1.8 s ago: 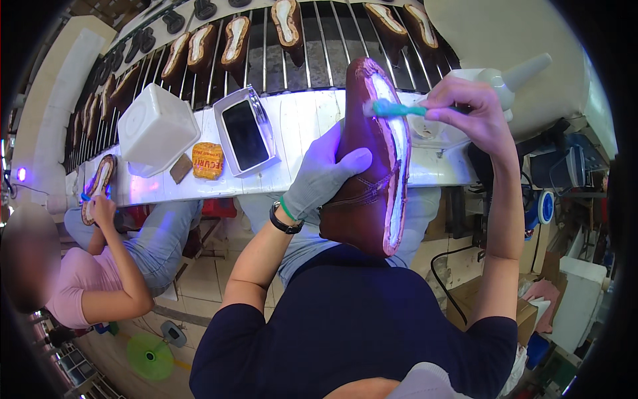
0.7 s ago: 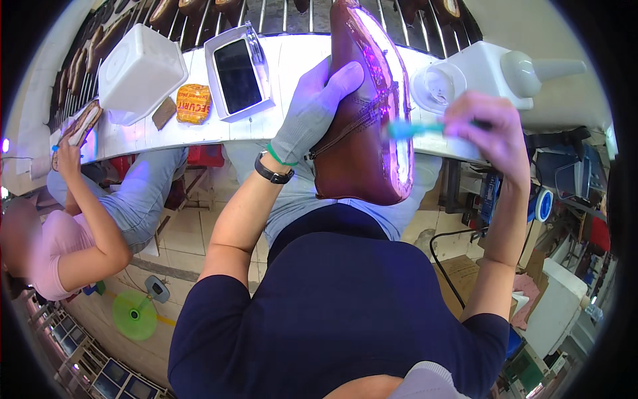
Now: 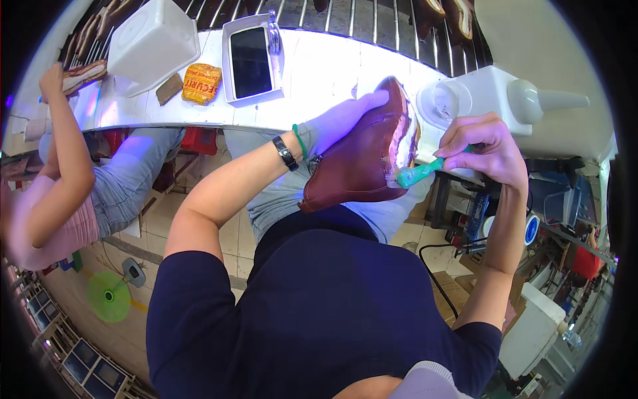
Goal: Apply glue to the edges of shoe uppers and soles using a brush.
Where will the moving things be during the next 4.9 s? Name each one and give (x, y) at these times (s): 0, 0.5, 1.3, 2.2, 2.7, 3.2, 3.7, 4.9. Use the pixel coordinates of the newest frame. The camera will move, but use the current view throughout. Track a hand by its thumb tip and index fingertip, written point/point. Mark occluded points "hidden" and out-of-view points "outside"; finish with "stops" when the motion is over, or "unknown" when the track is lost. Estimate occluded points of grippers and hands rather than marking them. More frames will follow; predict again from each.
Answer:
green toothbrush: (427, 170) (421, 161) (408, 100) (471, 115) (481, 121) (459, 111) (449, 117) hidden
brown leather boot upper: (369, 152) (362, 184) (359, 154) (366, 68) outside outside outside outside
left hand: (383, 97)/(393, 114) (399, 192)/(405, 193) (373, 98)/(389, 104) (353, 119)/(340, 52) outside (360, 59)/(356, 40) (388, 18)/outside (363, 12)/(323, 4)
right hand: (444, 171)/(442, 157) (438, 163)/(435, 147) (433, 119)/(437, 110) (471, 139)/(472, 131) (478, 149)/(480, 139) (467, 140)/(470, 133) (444, 139)/(454, 127) (399, 5)/outside

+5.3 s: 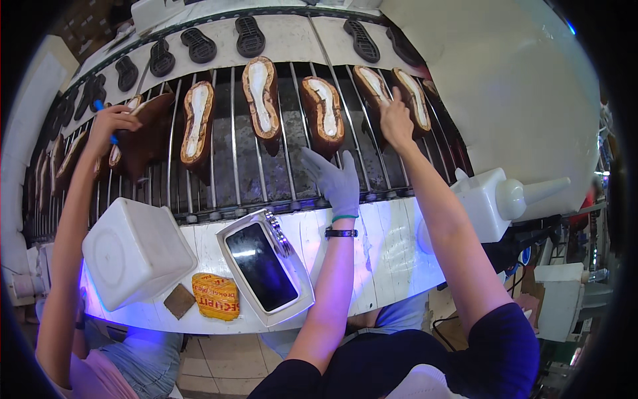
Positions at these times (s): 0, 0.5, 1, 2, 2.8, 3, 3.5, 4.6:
green toothbrush: hidden hidden (456, 255) (454, 241) (457, 246) (435, 311) (427, 285) (436, 335)
brown leather boot upper: (413, 103) (408, 99) (425, 101) (321, 296) (365, 299) (370, 293) (395, 308) (402, 304)
left hand: (345, 153)/(303, 150) (338, 153)/(297, 151) (346, 154)/(305, 142) (358, 303)/(338, 285) (380, 293)/(375, 278) (365, 293)/(365, 277) (410, 310)/(393, 314) (413, 314)/(402, 293)
right hand: (384, 104)/(399, 91) (402, 111)/(431, 101) (427, 109)/(456, 82) (461, 253)/(463, 248) (454, 253)/(448, 248) (444, 309)/(442, 299) (436, 290)/(436, 285) (443, 331)/(445, 323)

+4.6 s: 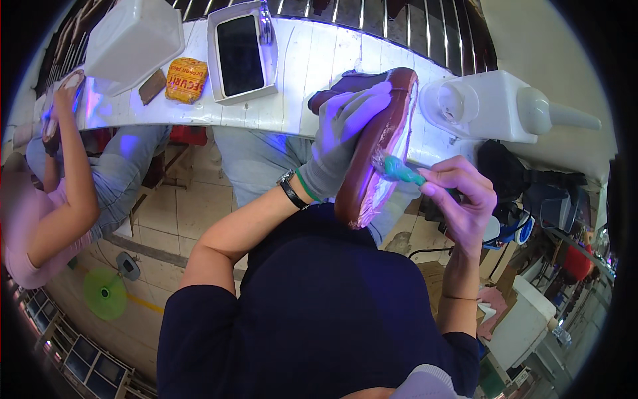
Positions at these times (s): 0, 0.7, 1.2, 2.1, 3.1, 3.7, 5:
green toothbrush: (407, 174) (414, 184) (442, 159) (491, 92) (473, 104) (472, 101) (439, 197)
brown leather boot upper: (377, 145) (377, 147) (393, 128) (373, 66) (357, 113) (408, 114) (392, 112)
left hand: (386, 158)/(377, 108) (390, 143)/(401, 99) (375, 175)/(401, 99) (352, 107)/(376, 64) (342, 74)/(364, 81) (415, 113)/(409, 77) (400, 96)/(395, 74)
right hand: (419, 189)/(425, 176) (428, 193)/(437, 180) (459, 168)/(473, 149) (495, 121)/(497, 111) (472, 132)/(465, 123) (480, 123)/(488, 118) (456, 193)/(460, 180)

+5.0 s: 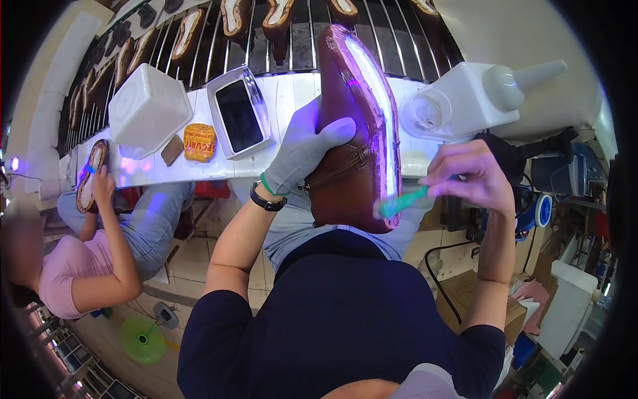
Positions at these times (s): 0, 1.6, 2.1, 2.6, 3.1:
green toothbrush: (411, 199) (403, 173) (402, 174) (391, 156) (430, 126)
brown leather boot upper: (357, 140) (353, 206) (346, 199) (346, 176) (334, 152)
left hand: (354, 125)/(355, 106) (408, 204)/(409, 183) (393, 220)/(404, 187) (376, 166)/(379, 146) (307, 122)/(335, 117)
right hand: (431, 192)/(433, 180) (416, 174)/(411, 156) (418, 173)/(415, 156) (420, 148)/(421, 139) (443, 140)/(445, 139)

